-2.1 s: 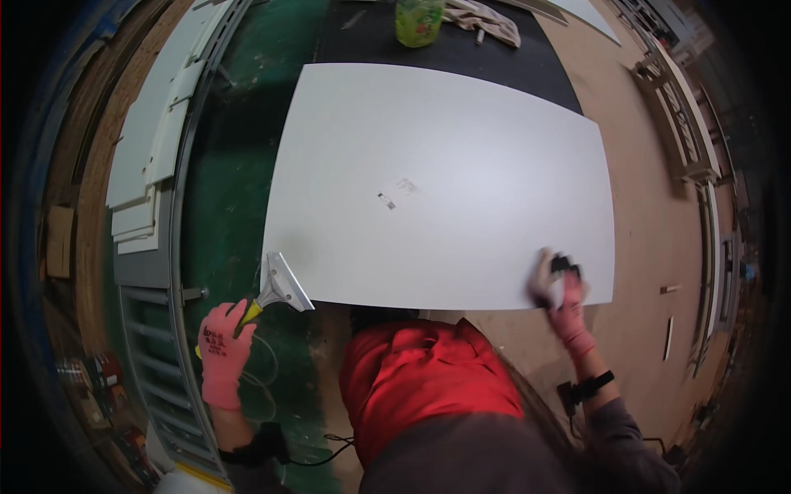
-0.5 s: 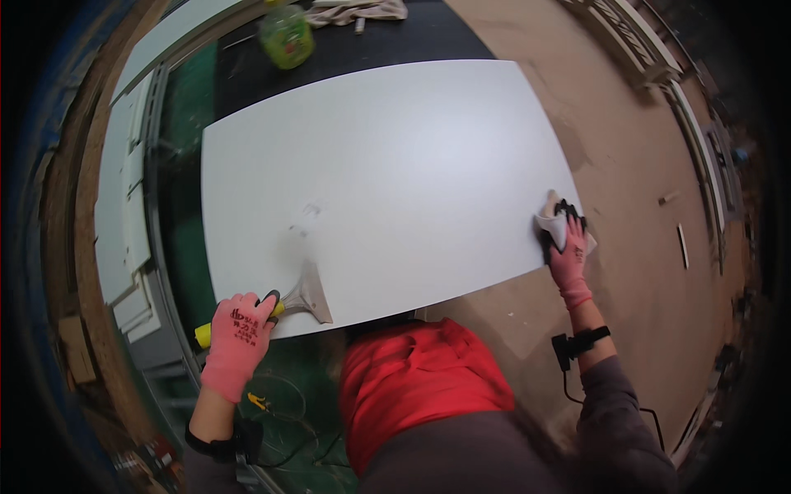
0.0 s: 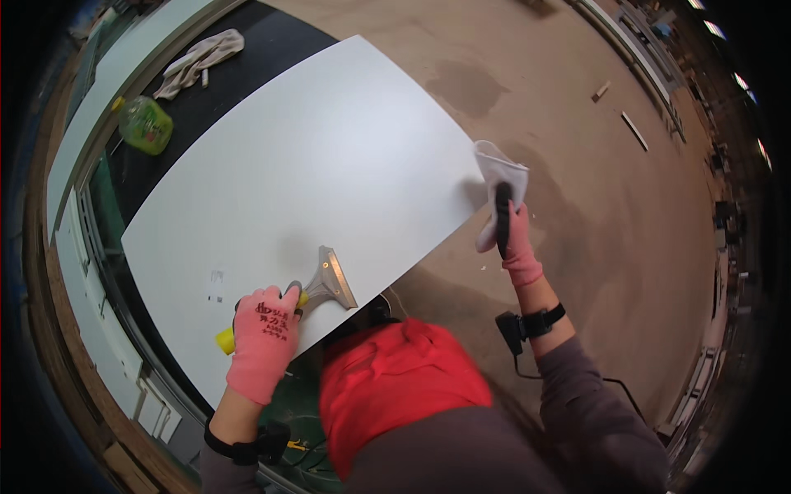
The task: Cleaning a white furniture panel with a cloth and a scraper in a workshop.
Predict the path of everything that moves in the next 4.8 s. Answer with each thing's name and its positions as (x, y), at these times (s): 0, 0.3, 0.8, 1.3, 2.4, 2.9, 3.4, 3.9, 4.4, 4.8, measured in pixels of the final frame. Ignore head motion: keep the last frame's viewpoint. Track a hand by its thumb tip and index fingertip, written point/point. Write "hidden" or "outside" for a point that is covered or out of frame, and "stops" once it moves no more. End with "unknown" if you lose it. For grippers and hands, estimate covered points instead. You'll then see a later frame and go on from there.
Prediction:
folded white wiping cloth: (498, 183) (551, 250) (550, 271) (410, 157) (305, 202) (489, 103) (179, 185) (233, 398) (232, 173) (269, 118)
yellow-handled scraper: (302, 299) (373, 243) (448, 141) (212, 228) (187, 274) (129, 359) (134, 397) (102, 267) (130, 174) (127, 186)
left hand: (294, 318)/(294, 292) (362, 261)/(360, 246) (438, 154)/(428, 145) (213, 253)/(208, 234) (193, 299)/(178, 269) (141, 368)/(133, 357) (145, 404)/(139, 399) (114, 282)/(102, 268) (133, 187)/(125, 173) (146, 347)/(142, 341)
right hand: (502, 197)/(495, 190) (566, 252)/(552, 240) (566, 273)/(550, 261) (401, 177)/(421, 145) (299, 231)/(303, 191) (491, 100)/(481, 106) (179, 203)/(179, 177) (245, 417)/(227, 413) (229, 190)/(242, 152) (269, 138)/(279, 108)

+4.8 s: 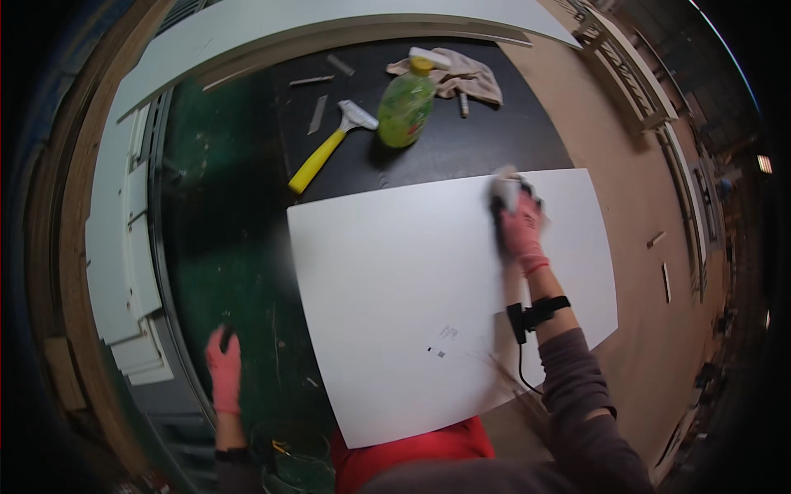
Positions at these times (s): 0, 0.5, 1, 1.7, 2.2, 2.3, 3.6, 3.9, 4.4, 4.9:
folded white wiping cloth: (509, 194) (355, 433) (572, 295) (377, 431) (508, 388) (441, 411) (590, 309) (592, 328) (593, 307) (564, 254)
left hand: (234, 335)/(226, 322) (309, 425)/(306, 416) (328, 412)/(319, 397) (322, 411)/(310, 394) (312, 406)/(316, 391) (309, 404)/(315, 389) (415, 402)/(430, 370) (427, 399)/(443, 371) (420, 401)/(437, 371) (416, 403)/(431, 373)
right hand: (502, 211)/(520, 191) (375, 450)/(343, 440) (565, 315)/(580, 292) (388, 455)/(369, 436) (507, 400)/(505, 390) (443, 424)/(430, 417) (581, 318)/(595, 304) (613, 328)/(600, 318) (583, 319)/(602, 305) (555, 262)/(571, 245)

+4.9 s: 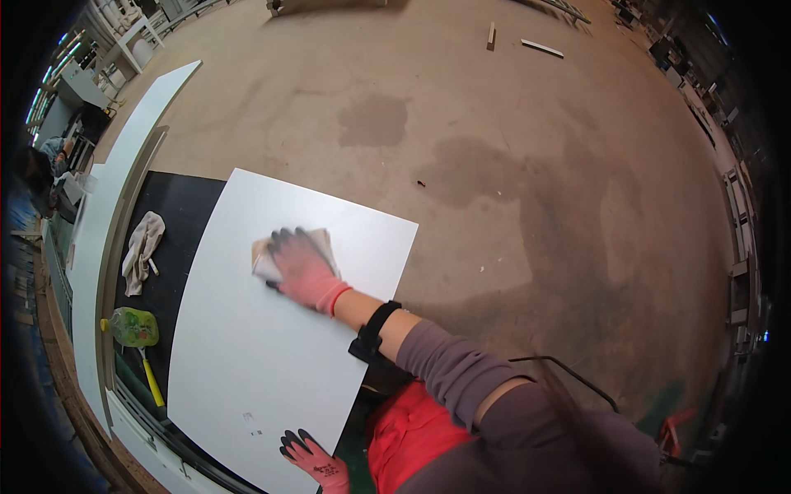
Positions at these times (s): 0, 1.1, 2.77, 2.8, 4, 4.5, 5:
large white furniture panel: (278, 327) (278, 327) (278, 327) (278, 327) (299, 329) (273, 350) (195, 318)
folded white wiping cloth: (282, 257) (356, 272) (316, 243) (304, 236) (322, 155) (307, 145) (300, 61)
left hand: (330, 454)/(302, 433) (330, 455)/(300, 439) (248, 344)/(226, 326) (248, 345)/(226, 326) (232, 456)/(244, 456) (213, 482)/(225, 481) outside
right hand: (278, 276)/(281, 240) (356, 293)/(354, 252) (344, 261)/(309, 237) (326, 256)/(294, 233) (321, 174)/(332, 171) (303, 157)/(311, 164) (293, 70)/(285, 80)

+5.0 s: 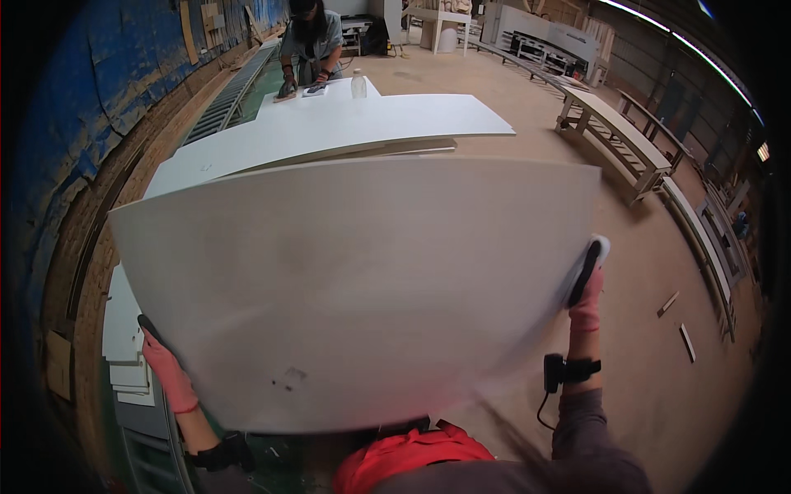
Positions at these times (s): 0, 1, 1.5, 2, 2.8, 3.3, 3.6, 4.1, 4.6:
large white furniture panel: (365, 296) (385, 373) stops
folded white wiping cloth: (597, 251) (568, 338) (551, 389) (588, 394) (475, 266) (399, 262) (498, 300) (554, 437) (491, 350)
left hand: (143, 328)/(151, 318) (204, 423)/(198, 421) (245, 451)/(228, 446) (190, 387)/(176, 379) (346, 301)/(336, 282) (331, 299)/(324, 281) (331, 298)/(325, 282) (325, 288)/(317, 273) (328, 294)/(322, 277)
right hand: (589, 251)/(578, 249) (569, 348)/(549, 348) (554, 388)/(545, 394) (598, 387)/(584, 386) (460, 274)/(474, 257) (388, 274)/(405, 255) (489, 318)/(508, 301) (553, 436)/(543, 438) (478, 369)/(495, 339)

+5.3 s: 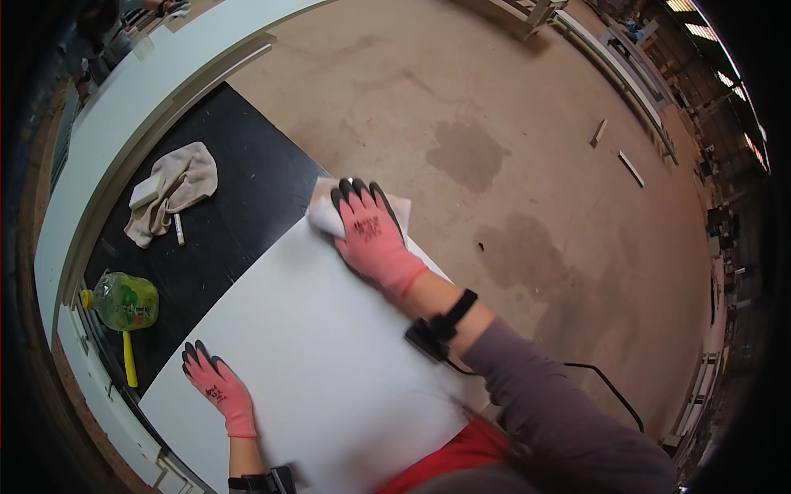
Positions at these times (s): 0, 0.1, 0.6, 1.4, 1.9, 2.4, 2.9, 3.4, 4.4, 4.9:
folded white wiping cloth: (344, 210) (345, 203) (365, 229) (319, 218) (226, 310) (176, 441) (241, 281) (265, 288) (247, 359) (229, 319)
green bottle with yellow cap: (124, 301) (124, 301) (124, 301) (124, 301) (124, 301) (124, 301) (124, 301) (124, 301) (154, 323) (150, 327)
right hand: (335, 239)/(338, 195) (335, 236)/(338, 193) (364, 258)/(373, 220) (318, 245)/(320, 207) (236, 330)/(223, 297) (192, 463)/(172, 439) (251, 301)/(244, 269) (282, 307)/(269, 274) (242, 338)/(231, 331) (249, 280)/(219, 285)

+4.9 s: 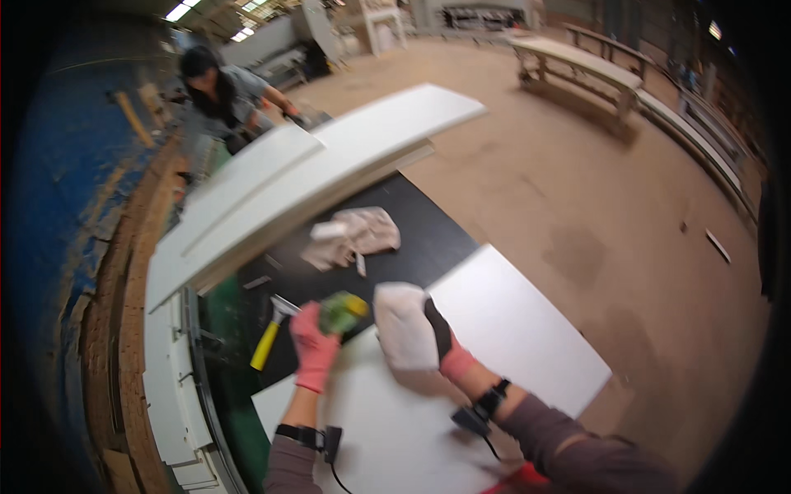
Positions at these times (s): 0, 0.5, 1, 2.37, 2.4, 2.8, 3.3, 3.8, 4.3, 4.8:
folded white wiping cloth: (404, 326) (396, 329) (497, 253) (293, 395) (282, 399) (298, 473) (285, 454) (273, 421) (279, 431) (318, 391)
green bottle with yellow cap: (337, 314) (306, 312) (314, 310) stops
left hand: (339, 326)/(321, 305) (311, 323)/(284, 308) (286, 465)/(266, 454) outside outside outside outside outside outside outside
right hand: (430, 301)/(404, 302) (396, 345)/(403, 321) (489, 264)/(505, 240) (301, 409)/(298, 383) (289, 414)/(285, 390) (309, 488)/(287, 468) (295, 468)/(277, 448) (284, 438)/(265, 416) (291, 446)/(268, 422) (335, 411)/(314, 383)

